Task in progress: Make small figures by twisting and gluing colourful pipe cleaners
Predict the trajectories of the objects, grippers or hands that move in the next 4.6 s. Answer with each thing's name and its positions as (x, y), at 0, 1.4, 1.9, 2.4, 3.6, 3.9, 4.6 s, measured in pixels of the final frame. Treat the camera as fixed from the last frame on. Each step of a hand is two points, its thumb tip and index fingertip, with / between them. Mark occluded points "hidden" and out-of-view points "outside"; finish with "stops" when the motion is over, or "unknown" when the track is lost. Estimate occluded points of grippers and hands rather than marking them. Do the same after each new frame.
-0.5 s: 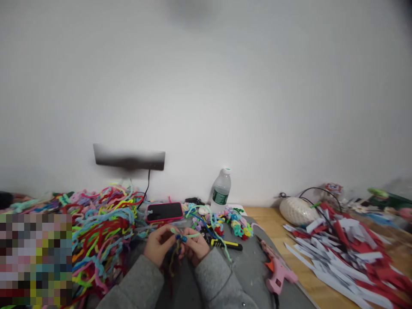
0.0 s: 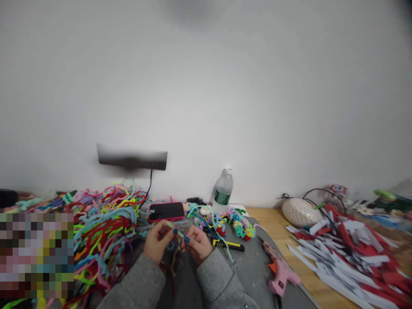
mint green pipe cleaner: (182, 234) (188, 247) (187, 240) (188, 240) (185, 234) (183, 236) (179, 236)
left hand: (177, 230)/(175, 230) (190, 260)/(188, 257) (187, 247)/(185, 246) (186, 243)/(186, 241) (182, 234)/(180, 235) (182, 234)/(180, 236) (181, 234)/(177, 235)
right hand: (187, 237)/(189, 238) (187, 246)/(188, 243) (185, 236)/(186, 238) (189, 232)/(191, 235) (188, 233)/(190, 234) (186, 239)/(188, 239) (185, 240)/(186, 241)

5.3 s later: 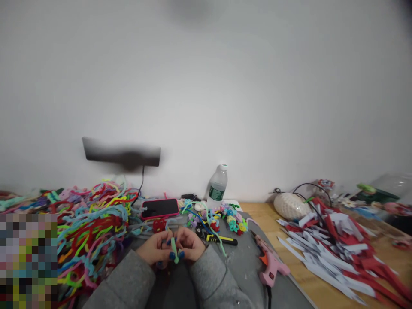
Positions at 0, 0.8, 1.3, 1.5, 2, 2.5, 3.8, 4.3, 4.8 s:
mint green pipe cleaner: (174, 249) (175, 243) (177, 232) stops
left hand: (176, 254)/(174, 247) (178, 244)/(174, 245) (176, 236)/(175, 234) (174, 234)/(174, 229) (172, 232)/(171, 226) (175, 235)/(172, 230) (174, 235)/(171, 237) (174, 239)/(175, 241) (176, 236)/(171, 236)
right hand: (181, 254)/(178, 243) (179, 239)/(177, 236) (179, 231)/(178, 228) (179, 231)/(181, 228) (177, 234)/(179, 231) (178, 233)/(178, 229) (179, 232)/(180, 228) (179, 232)/(180, 230) (178, 234)/(177, 231)

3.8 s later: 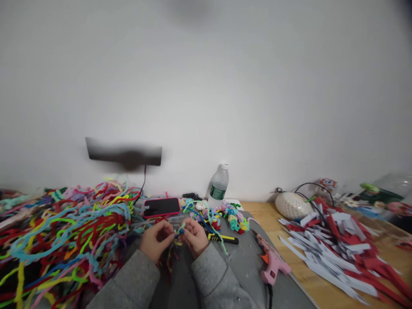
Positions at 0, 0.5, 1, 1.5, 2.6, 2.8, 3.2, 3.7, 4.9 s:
left hand: (176, 233)/(173, 235) (176, 237)/(177, 239) (177, 235)/(173, 235) (177, 234)/(177, 232) (174, 230)/(174, 227) stops

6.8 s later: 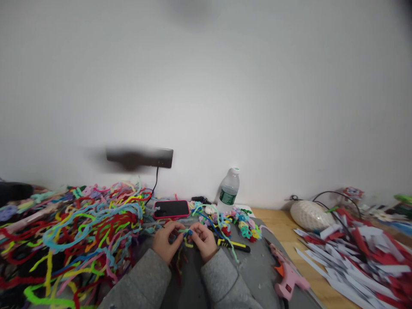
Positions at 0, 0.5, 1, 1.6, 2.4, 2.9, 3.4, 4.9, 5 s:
mint green pipe cleaner: (186, 232) (187, 232) (188, 231) (186, 227) (229, 189) (199, 220) (197, 236) (203, 220) (204, 216)
left hand: (183, 233)/(186, 230) (182, 232)/(184, 232) (183, 234)/(186, 234) (181, 230)/(179, 229) (173, 225)/(172, 222) (178, 229)/(178, 228) (175, 244)/(183, 242) (178, 226)/(179, 230) (178, 226)/(180, 231)
right hand: (190, 230)/(190, 233) (188, 233)/(187, 229) (190, 231)/(189, 231) (191, 229)/(190, 227) (225, 222)/(230, 205) (201, 219)/(205, 216) (212, 217)/(211, 217) (211, 223)/(209, 211) (213, 223)/(209, 211)

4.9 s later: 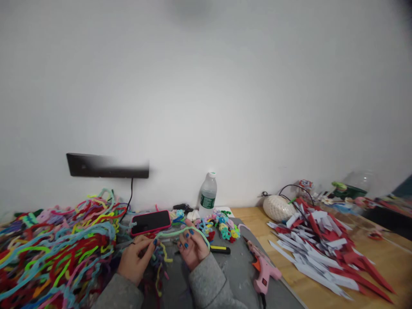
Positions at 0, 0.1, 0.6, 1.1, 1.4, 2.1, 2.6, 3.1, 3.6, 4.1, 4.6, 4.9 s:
mint green pipe cleaner: (183, 230) (184, 226) (177, 233) (184, 225) (174, 223) (176, 230) (173, 239) (180, 231) (183, 233) (183, 236) (182, 238) (183, 227)
large heap of colourful pipe cleaners: (65, 252) (65, 252) (65, 252) (65, 252) (65, 252) (65, 252) (65, 252) (44, 274) (6, 280) (4, 286) outside (39, 266)
left hand: (156, 242)/(159, 246) (156, 242)/(159, 247) (163, 246)/(169, 242) (168, 250)/(172, 251) (148, 235)/(150, 231) (169, 253)/(173, 252) (171, 255)/(168, 257) (114, 287)/(134, 255) (42, 251)/(73, 236) (47, 261)/(75, 248) outside/(94, 294) (143, 260)/(149, 225)
right hand: (191, 232)/(188, 219) (193, 231)/(189, 219) (178, 242)/(181, 216) (189, 225)/(183, 220) (194, 225)/(189, 229) (184, 234)/(182, 230) (175, 241)/(174, 236) (181, 233)/(180, 228) (181, 236)/(182, 232) (182, 235)/(183, 234) (183, 233)/(185, 232) (189, 239)/(186, 241)

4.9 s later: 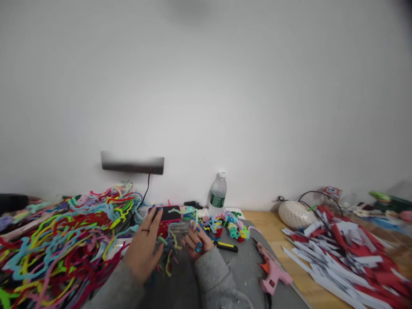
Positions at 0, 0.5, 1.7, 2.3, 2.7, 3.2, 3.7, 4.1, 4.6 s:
mint green pipe cleaner: (192, 218) (183, 212) (183, 238) (180, 236) (185, 235) (183, 238) (184, 243) (185, 251) (166, 227)
right hand: (197, 229)/(194, 231) (196, 226)/(192, 225) (185, 231)/(185, 231) (190, 226)/(181, 235) (187, 233)/(179, 230) (184, 232)/(182, 240) (189, 223)/(188, 235) (195, 220)/(194, 232) (208, 215)/(199, 223)

